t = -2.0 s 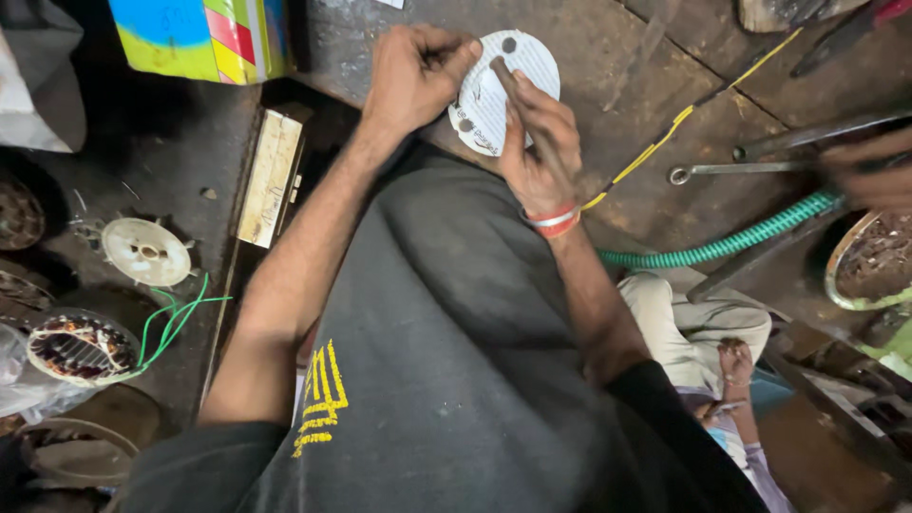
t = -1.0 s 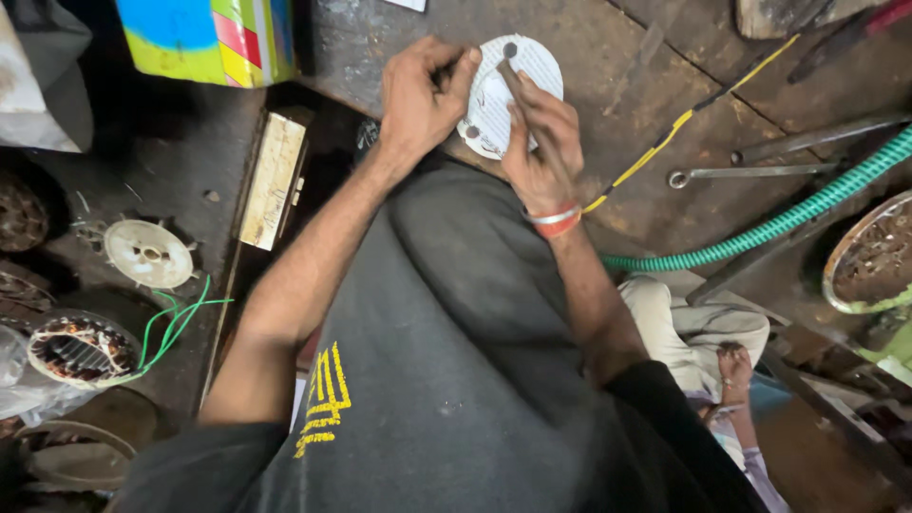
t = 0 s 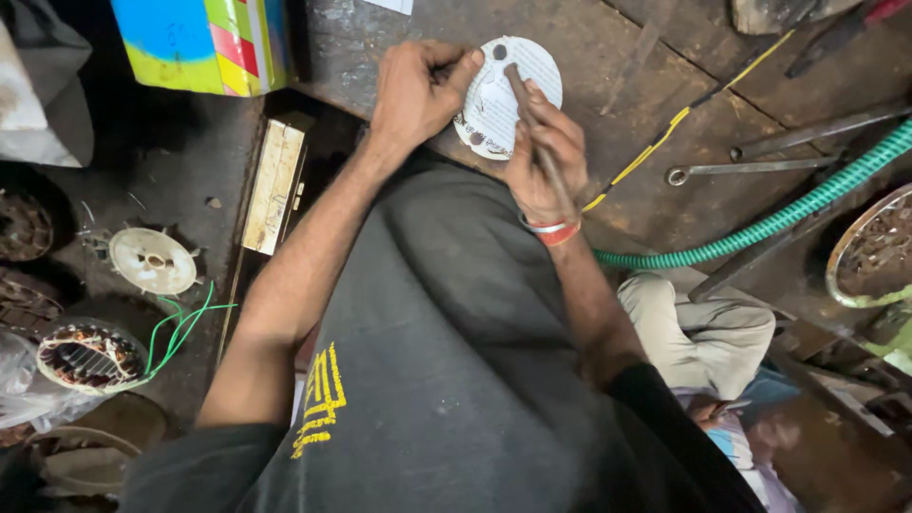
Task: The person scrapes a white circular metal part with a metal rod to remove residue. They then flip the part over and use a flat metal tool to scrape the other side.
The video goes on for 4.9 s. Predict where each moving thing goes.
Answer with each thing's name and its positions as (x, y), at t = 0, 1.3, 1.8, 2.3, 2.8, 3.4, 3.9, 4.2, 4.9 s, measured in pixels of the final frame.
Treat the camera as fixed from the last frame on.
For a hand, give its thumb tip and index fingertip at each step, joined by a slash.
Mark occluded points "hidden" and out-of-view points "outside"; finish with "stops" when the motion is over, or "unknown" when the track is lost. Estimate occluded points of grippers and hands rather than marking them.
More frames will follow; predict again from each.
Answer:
rusty metal rod: (542, 144) (538, 115) (552, 130) (552, 131) (543, 115) (548, 125) (536, 116) (537, 109) (575, 118)
left hand: (477, 54)/(468, 50) (472, 57)/(466, 54) (469, 60)/(464, 54) (471, 63)/(462, 61) (482, 48)/(471, 48) (479, 50)/(471, 47) (477, 53)/(468, 51) (476, 50)/(469, 49) (466, 62)/(445, 76)
right hand: (520, 119)/(536, 120) (518, 101)/(528, 94) (528, 105)/(541, 98) (528, 103)/(546, 102) (522, 101)/(540, 93) (521, 97)/(542, 86) (508, 104)/(524, 93) (514, 99)/(529, 84) (552, 95)/(573, 87)

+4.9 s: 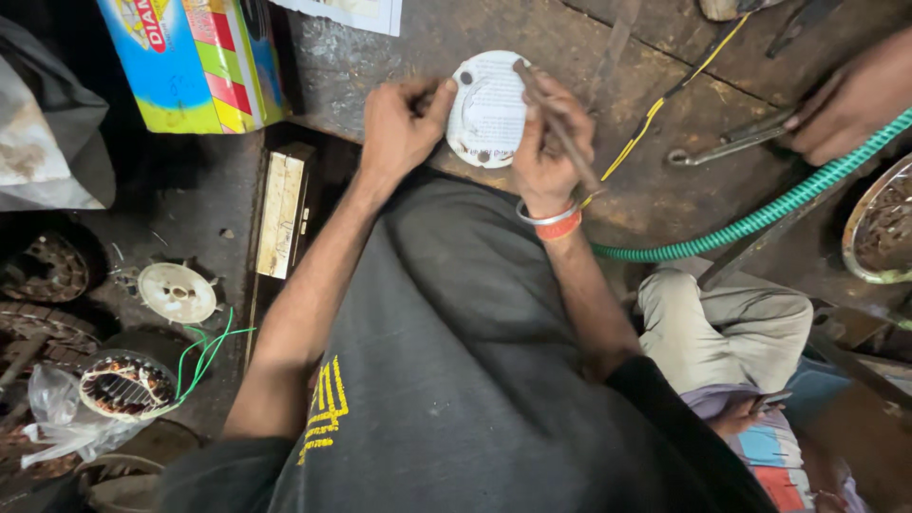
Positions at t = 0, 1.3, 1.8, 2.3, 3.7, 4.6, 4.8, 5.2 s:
rusty metal rod: (557, 128) (513, 126) (514, 125) (516, 129) (522, 145) (505, 120) (513, 125) (509, 130)
left hand: (451, 87)/(434, 101) (464, 65)/(460, 55) (462, 67)/(459, 58) (462, 68)/(461, 59) (449, 75)/(442, 70) stops
right hand: (533, 109)/(551, 100) (495, 114)/(502, 100) (494, 111)/(497, 96) (491, 116)/(499, 104) (496, 121)/(512, 116) (483, 111)/(490, 97) (494, 111)/(501, 99) (491, 110)/(497, 97)

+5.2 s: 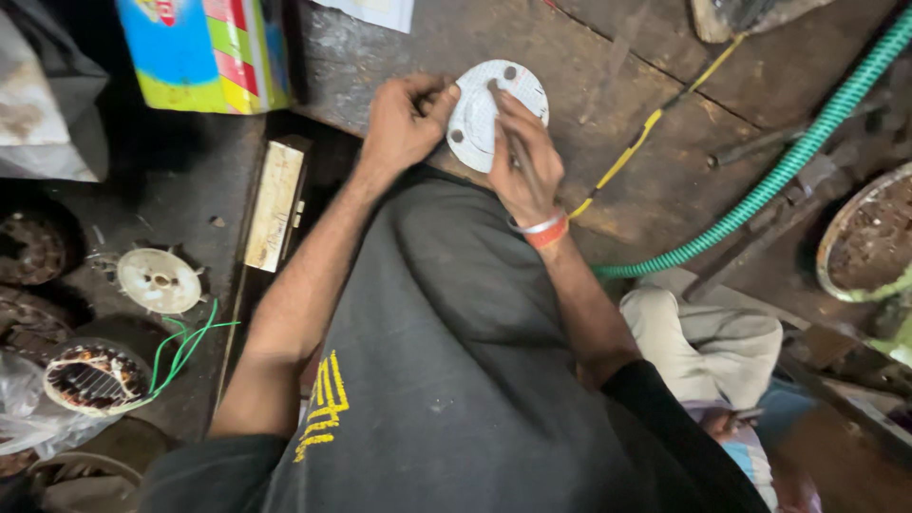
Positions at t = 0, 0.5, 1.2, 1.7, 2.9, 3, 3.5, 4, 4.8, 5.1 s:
rusty metal rod: (517, 145) (567, 149) (592, 134) (537, 149) (525, 143) (527, 143) (528, 145) (540, 140) (558, 134) (549, 133)
left hand: (454, 91)/(449, 90) (454, 106)/(447, 105) (468, 82)/(462, 75) (485, 63)/(466, 65) (479, 61)/(463, 68) (480, 61)/(466, 65) (479, 63)/(463, 68) (479, 61)/(463, 67) (468, 64)/(452, 73) (452, 55)/(439, 49)
right hand: (500, 125)/(507, 114) (548, 137)/(567, 123) (579, 122)/(589, 112) (516, 128)/(535, 124) (505, 123)/(517, 120) (508, 124)/(523, 122) (509, 124)/(524, 122) (518, 120)/(546, 118) (536, 123)/(562, 118) (526, 124)/(545, 116)

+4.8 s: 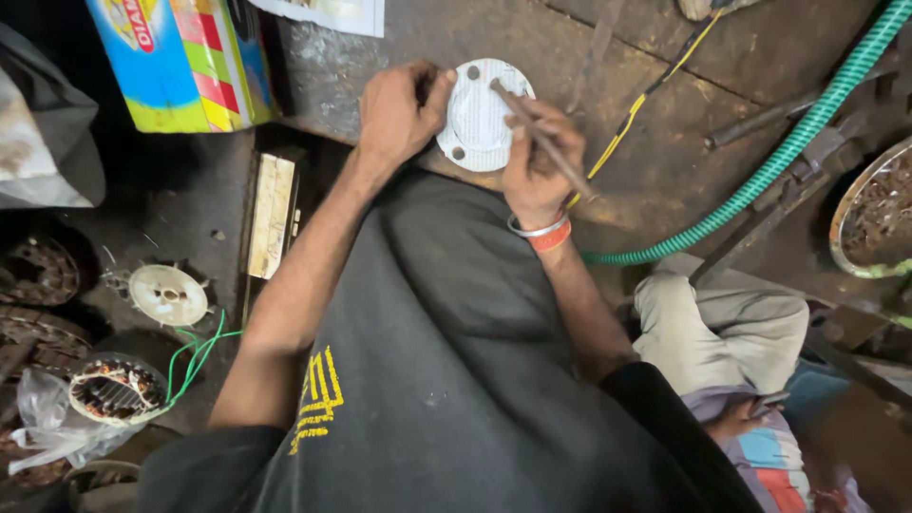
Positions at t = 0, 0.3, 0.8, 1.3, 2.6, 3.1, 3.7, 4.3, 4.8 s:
rusty metal rod: (543, 140) (534, 139) (510, 139) (563, 136) (622, 158) (592, 127) (523, 154) (511, 146) (516, 156)
left hand: (451, 76)/(436, 86) (432, 69)/(421, 64) (448, 80)/(453, 64) (436, 93)/(439, 80) (483, 89)/(475, 82) (475, 87)/(471, 85) (472, 85)/(469, 82) stops
right hand: (521, 130)/(545, 123) (510, 131)/(528, 122) (489, 129)/(502, 121) (543, 125)/(569, 112) (619, 143)/(641, 122) (577, 125)/(601, 100) (497, 138)/(521, 139) (488, 137)/(506, 132) (495, 137)/(509, 136)

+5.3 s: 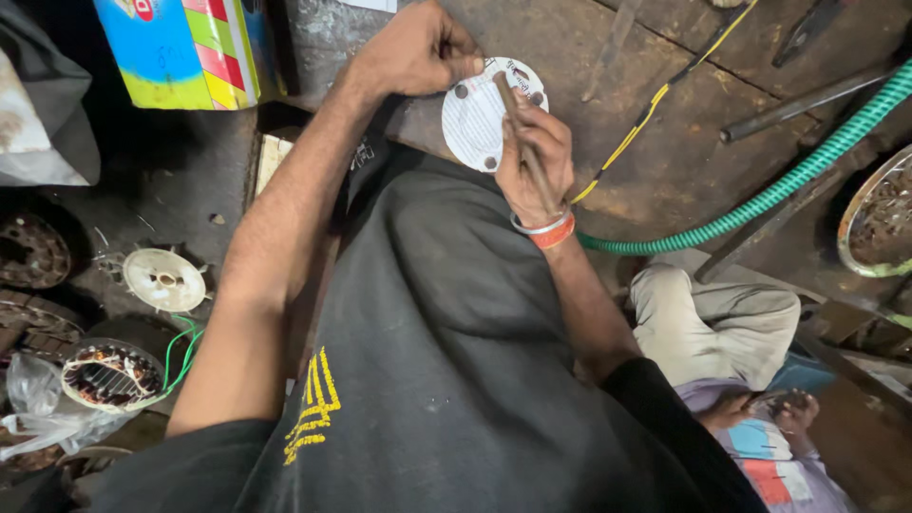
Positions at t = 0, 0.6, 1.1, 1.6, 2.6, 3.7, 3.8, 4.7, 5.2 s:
rusty metal rod: (526, 144) (520, 135) (532, 141) (520, 141) (523, 144) (520, 143) (507, 131) (524, 142) (527, 139)
left hand: (474, 67)/(472, 58) (471, 70)/(473, 64) (471, 69)/(468, 60) (469, 72)/(469, 65) (467, 69)/(467, 63) (464, 69)/(465, 63) (468, 66)/(468, 58) (459, 75)/(455, 67) (459, 73)/(459, 64)
right hand: (505, 116)/(523, 121) (501, 124)/(509, 113) (509, 122)/(529, 121) (499, 127)/(519, 119) (498, 128)/(522, 120) (497, 125)/(519, 120) (483, 129)/(501, 122) (499, 134)/(533, 124) (499, 130)/(532, 123)

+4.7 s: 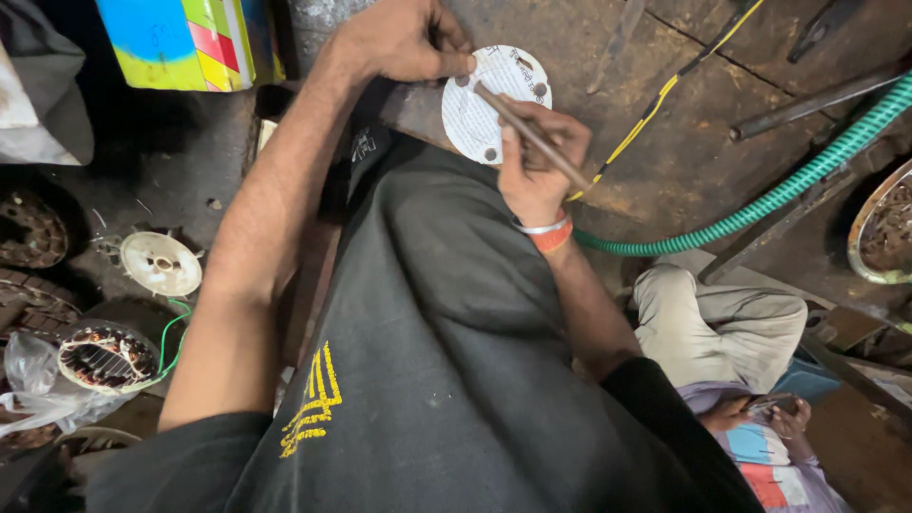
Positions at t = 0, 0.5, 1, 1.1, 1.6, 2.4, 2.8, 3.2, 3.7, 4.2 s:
white circular metal part: (496, 105) (497, 103) (492, 101) (496, 104) (493, 105) (489, 108) (485, 96) (505, 82) (501, 76) (512, 74)
rusty metal rod: (532, 135) (534, 133) (518, 123) (533, 133) (521, 133) (510, 145) (585, 115) (549, 112) (545, 118) (538, 110)
left hand: (467, 66)/(463, 57) (466, 63)/(466, 54) (464, 63)/(463, 57) (462, 65)/(462, 58) (462, 65)/(462, 58) (459, 68)/(460, 59) (461, 36)/(457, 40) (458, 64)/(457, 35) (457, 59)/(462, 27) (466, 60)/(469, 28)
right hand: (506, 126)/(540, 118) (506, 123)/(540, 116) (497, 121)/(531, 108) (502, 121)/(535, 118) (495, 124)/(522, 117) (484, 128)/(509, 126) (580, 102)/(568, 95) (533, 107)/(549, 91) (532, 113)/(560, 109) (527, 111)/(567, 114)

